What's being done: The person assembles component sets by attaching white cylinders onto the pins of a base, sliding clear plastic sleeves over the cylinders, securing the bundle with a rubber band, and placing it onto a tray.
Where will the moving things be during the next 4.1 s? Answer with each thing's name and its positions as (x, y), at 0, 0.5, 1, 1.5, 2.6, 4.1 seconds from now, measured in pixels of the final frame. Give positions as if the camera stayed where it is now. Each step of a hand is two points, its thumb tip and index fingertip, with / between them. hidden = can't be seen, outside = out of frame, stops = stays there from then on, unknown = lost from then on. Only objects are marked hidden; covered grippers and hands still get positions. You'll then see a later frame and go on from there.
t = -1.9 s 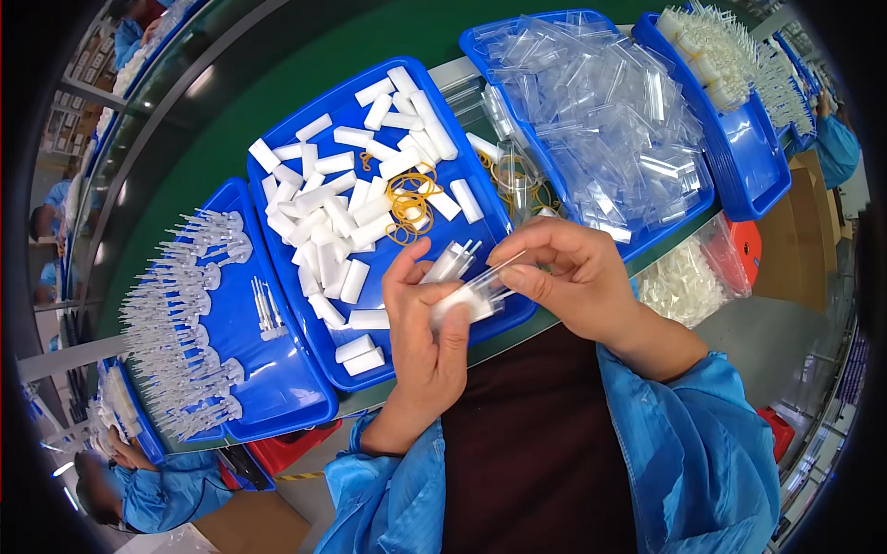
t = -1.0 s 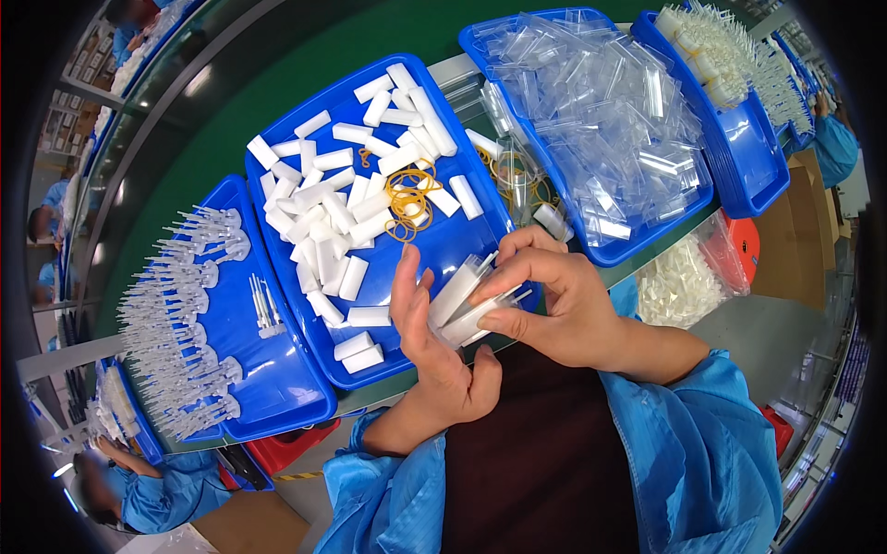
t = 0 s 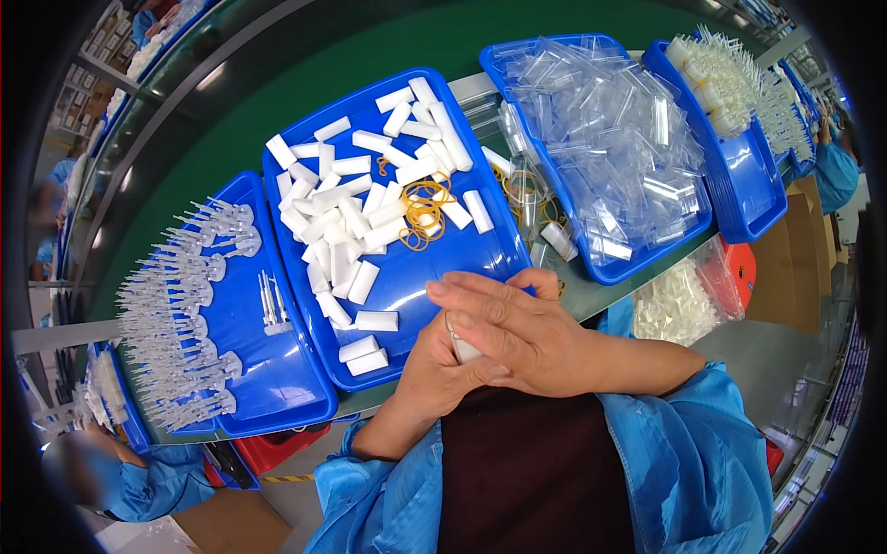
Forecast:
pinned base with sleeved white cylinders: (466, 346) (402, 324) (397, 321) (419, 312) (444, 307) (413, 324)
tangle of yellow rubber bands: (423, 212) (419, 215) (429, 201) (436, 241) stops
left hand: (500, 358)/(492, 295) (446, 338)/(427, 305) (442, 334)/(427, 304) (460, 318)/(431, 298) (446, 309)/(424, 290) (460, 321)/(429, 299)
right hand: (474, 387)/(444, 316) (445, 229)/(432, 213) (449, 214)/(445, 209) (463, 244)/(464, 240) (474, 286)/(469, 274) (470, 317)/(468, 306)

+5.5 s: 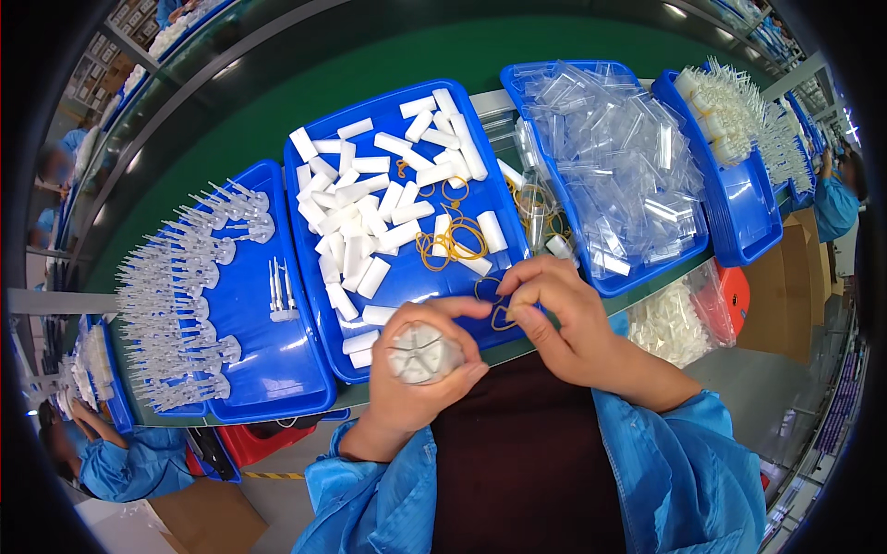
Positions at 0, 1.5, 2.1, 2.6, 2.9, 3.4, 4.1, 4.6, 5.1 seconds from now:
pinned base with sleeved white cylinders: (421, 353) (497, 346) (766, 158) hidden hidden hidden hidden hidden hidden
white plastic base with pins: (283, 307) (283, 307) (283, 307) (284, 311) (283, 307) (310, 336) (406, 342) (418, 346) (427, 337)
white cylinder: hidden hidden hidden hidden hidden (475, 262) (468, 264) (487, 257) (473, 301)
left hand: (484, 369)/(452, 334) (499, 366)/(467, 285) (261, 337)/(251, 315) (273, 331)/(265, 313) (287, 328)/(280, 313) (322, 356)/(300, 352) (421, 360)/(397, 339) (414, 365)/(401, 341) (421, 350)/(409, 327)
right hand: (515, 315)/(517, 315) (502, 370)/(492, 332) (766, 145)/(783, 150) (742, 131)/(748, 140) (760, 134)/(772, 130) (481, 276)/(484, 262) (483, 264)/(467, 233) (501, 237)/(479, 220) (495, 290)/(480, 271)

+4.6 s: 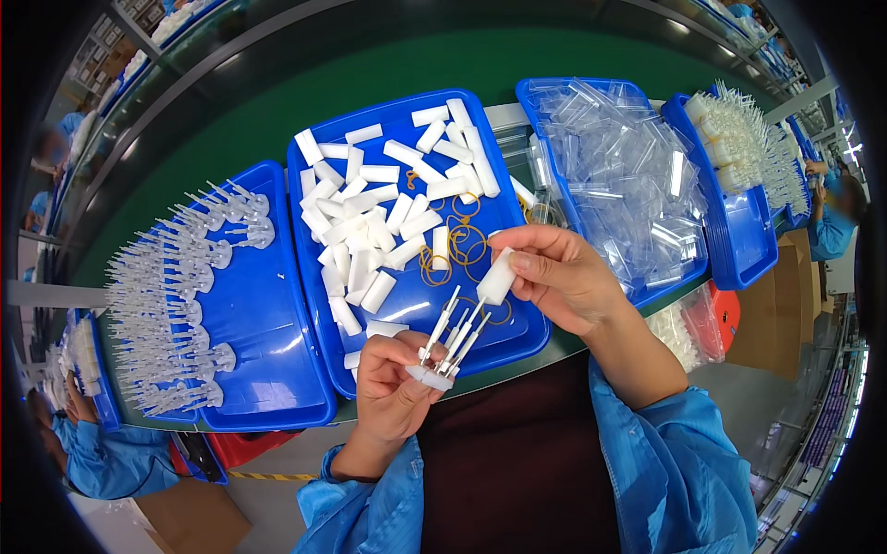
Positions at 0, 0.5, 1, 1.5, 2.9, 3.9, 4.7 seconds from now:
white plastic base with pins: (434, 370) (443, 361) (428, 365) (346, 360) (466, 372) (438, 372) (383, 365)
white cylinder: (499, 277) (485, 322) (458, 353) (369, 328) (489, 353) hidden hidden
white cylinder: hidden hidden hidden hidden (497, 300) (455, 351) (392, 329)
left hand: (423, 384)/(409, 359) (429, 369)/(418, 345) (425, 371)/(413, 345) (353, 371)/(324, 349) (461, 383)/(461, 371) (440, 378)/(427, 351) (392, 373)/(374, 360)
right hand: (514, 259)/(492, 239) (507, 311)/(492, 292) (484, 340)/(469, 324) (376, 240)/(396, 214) (502, 280)/(488, 269) (475, 347)/(478, 329) (405, 216)/(392, 214)

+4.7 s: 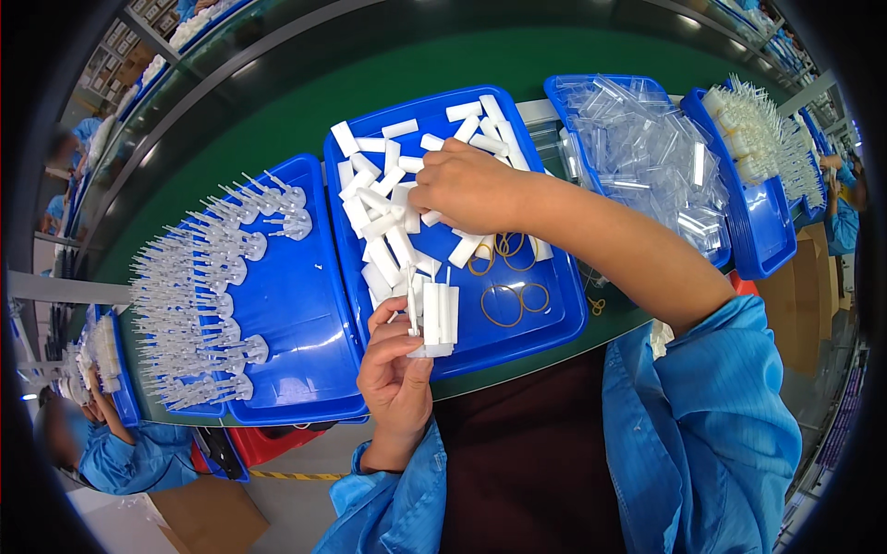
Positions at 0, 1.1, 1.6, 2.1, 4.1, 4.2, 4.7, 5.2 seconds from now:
white plastic base with pins: (431, 345) (494, 356) (497, 362) (480, 346) (505, 365) (510, 362) (513, 355) (518, 358)
white cylinder: hidden (520, 279) (531, 291) (501, 326) hidden hidden hidden hidden
white cylinder: hidden hidden hidden hidden (525, 236) (531, 242) (536, 276) (550, 288)
left hand: (434, 359)/(416, 346) (501, 371)/(505, 360) (504, 374)/(508, 367) (485, 359)/(461, 333) (511, 380)/(510, 370) (519, 378)/(520, 369) (519, 369)/(524, 357) (522, 372)/(536, 367)
right hand: (441, 209)/(428, 206) (526, 255)/(511, 244) (542, 268)/(537, 255) (523, 315)/(520, 297) (503, 223)/(486, 210) (503, 224)/(485, 222) (525, 250)/(499, 252) (546, 279)/(538, 262)

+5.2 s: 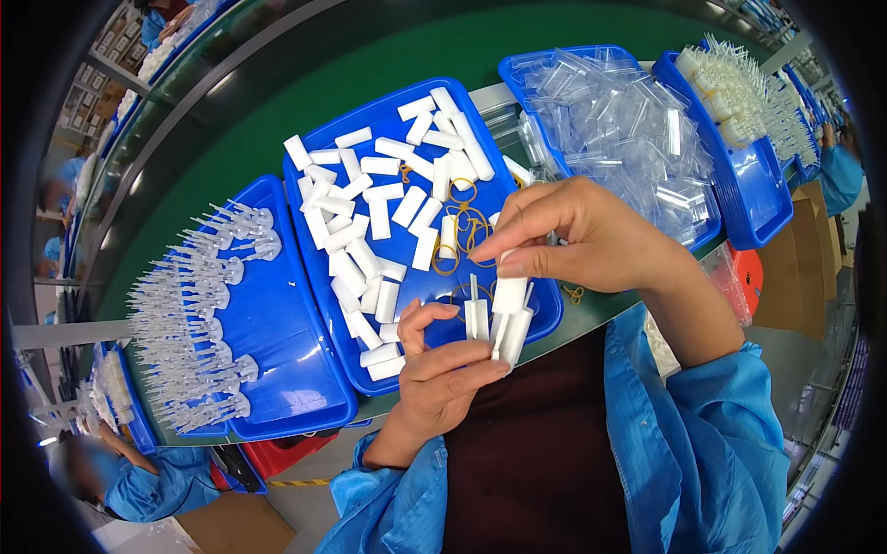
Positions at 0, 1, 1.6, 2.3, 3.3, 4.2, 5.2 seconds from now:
white plastic base with pins: (491, 359) (464, 359) (433, 363) (446, 361) (507, 365) stops
white cylinder: (510, 288) (465, 338) hidden hidden hidden hidden hidden
white cylinder: hidden hidden hidden (381, 171) (527, 281) (526, 302) (519, 347)
left hand: (497, 372)/(508, 367) (470, 366)/(438, 341) (442, 371)/(415, 359) (464, 374)/(446, 363) (521, 384)/(518, 369) (517, 386)/(522, 376) (513, 387)/(494, 349)
right hand: (504, 279)/(495, 262) (475, 329)/(470, 313) (303, 141)/(280, 145) (381, 178)/(366, 174) (530, 244)/(516, 238) (527, 283)/(527, 269) (528, 340)/(528, 325)

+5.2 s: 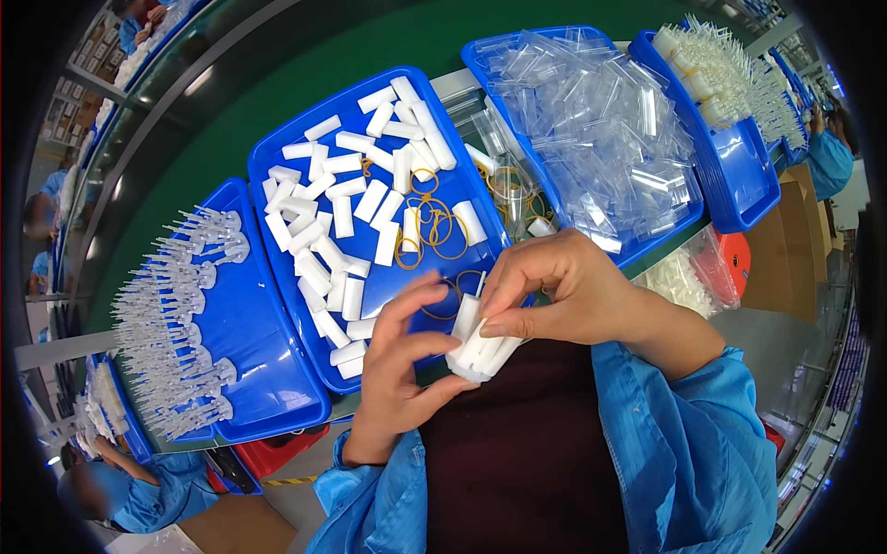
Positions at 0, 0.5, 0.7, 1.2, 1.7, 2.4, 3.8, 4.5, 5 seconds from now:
white plastic base with pins: (471, 366) (453, 339) (450, 335) (421, 325) (420, 316) (424, 307) stops
clear plastic sleeve: hidden hidden hidden hidden (493, 247) (483, 255) (458, 276) stops
left hand: (481, 385)/(458, 346) (480, 335)/(461, 306) (476, 330)/(459, 307) (443, 324)/(423, 300) (449, 317)/(436, 293) (457, 310)/(444, 286) (433, 296)/(428, 282) (453, 300)/(436, 281) (457, 305)/(436, 277)
right hand: (491, 337)/(491, 322) (477, 323)/(484, 313) (481, 328)/(483, 312) (531, 183)/(527, 154) (524, 255)/(511, 231) (481, 256)/(465, 217) (482, 267)/(467, 244) (476, 257)/(461, 231) (476, 273)/(480, 248)

